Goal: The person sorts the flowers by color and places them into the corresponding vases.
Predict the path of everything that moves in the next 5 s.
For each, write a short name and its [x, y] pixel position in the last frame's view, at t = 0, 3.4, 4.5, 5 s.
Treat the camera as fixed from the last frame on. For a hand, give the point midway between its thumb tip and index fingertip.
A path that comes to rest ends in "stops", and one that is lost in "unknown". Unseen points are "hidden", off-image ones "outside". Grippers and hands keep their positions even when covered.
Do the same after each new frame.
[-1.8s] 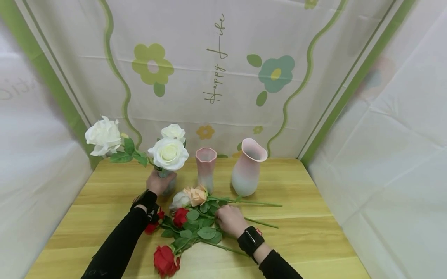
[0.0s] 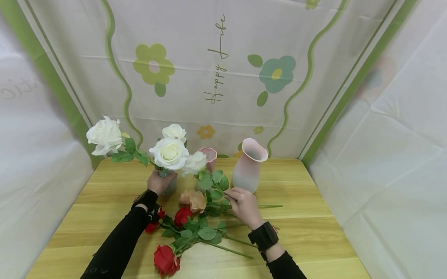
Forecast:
white rose: [210, 178] [219, 156] hidden hidden
right hand: [223, 198] [198, 164] unknown

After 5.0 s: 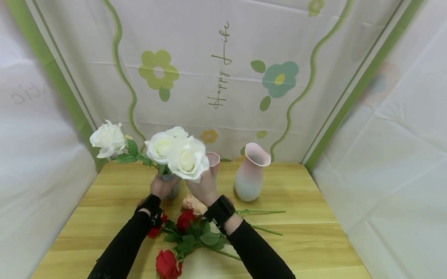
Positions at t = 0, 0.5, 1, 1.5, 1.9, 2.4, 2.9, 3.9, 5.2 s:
white rose: hidden [176, 169] [175, 168] [165, 164] [174, 159] stops
left hand: [171, 176] [168, 176] [168, 176] [168, 178] [167, 176] [169, 174] [167, 175] [191, 181] [210, 160]

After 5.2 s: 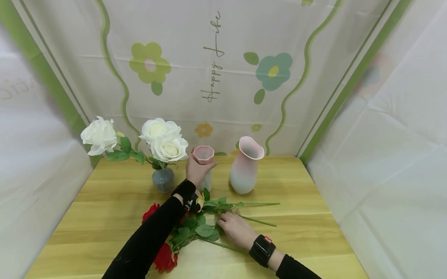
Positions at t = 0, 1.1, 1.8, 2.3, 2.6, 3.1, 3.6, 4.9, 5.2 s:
red rose: [182, 243] [182, 244] [200, 237] [214, 228] [215, 214] [230, 189] [251, 174] [274, 131] [268, 124]
right hand: [220, 229] [222, 231] [240, 222] [251, 214] [249, 208] [240, 204] [236, 194] [237, 157] [233, 150]

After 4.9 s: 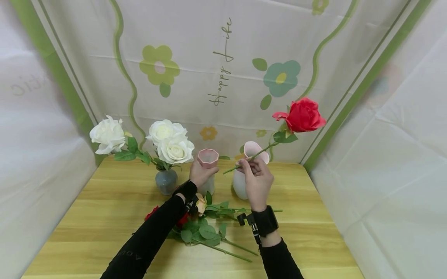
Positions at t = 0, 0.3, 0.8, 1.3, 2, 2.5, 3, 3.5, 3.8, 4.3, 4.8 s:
red rose: [281, 137] [275, 130] [258, 124] [232, 120] [222, 115] [206, 139] [202, 141] stops
right hand: [243, 162] [239, 154] [230, 150] [218, 151] [214, 148] [214, 151] [219, 158] [225, 176] [217, 195] [205, 239] [199, 241]

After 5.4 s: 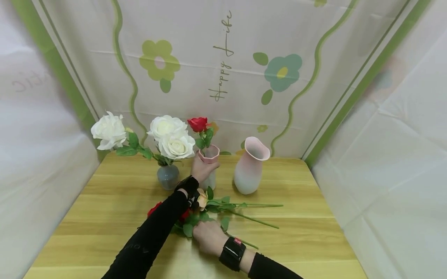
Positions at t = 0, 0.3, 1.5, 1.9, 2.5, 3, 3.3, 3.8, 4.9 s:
red rose: [183, 228] [181, 239] [215, 223] [223, 197] [253, 159] [282, 150] [286, 151] [294, 156] [246, 124]
right hand: [201, 242] [203, 242] [248, 211] [257, 194] [249, 183] [252, 174] [253, 169] [259, 160] [226, 143]

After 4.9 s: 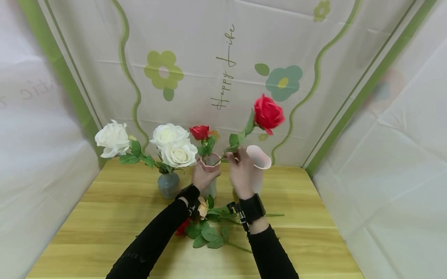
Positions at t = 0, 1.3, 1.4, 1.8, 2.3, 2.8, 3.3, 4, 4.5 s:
red rose: [248, 133] [208, 142] [205, 138] stops
right hand: [228, 151] [215, 162] [219, 165] [225, 182] [222, 206] [229, 238] [235, 249] stops

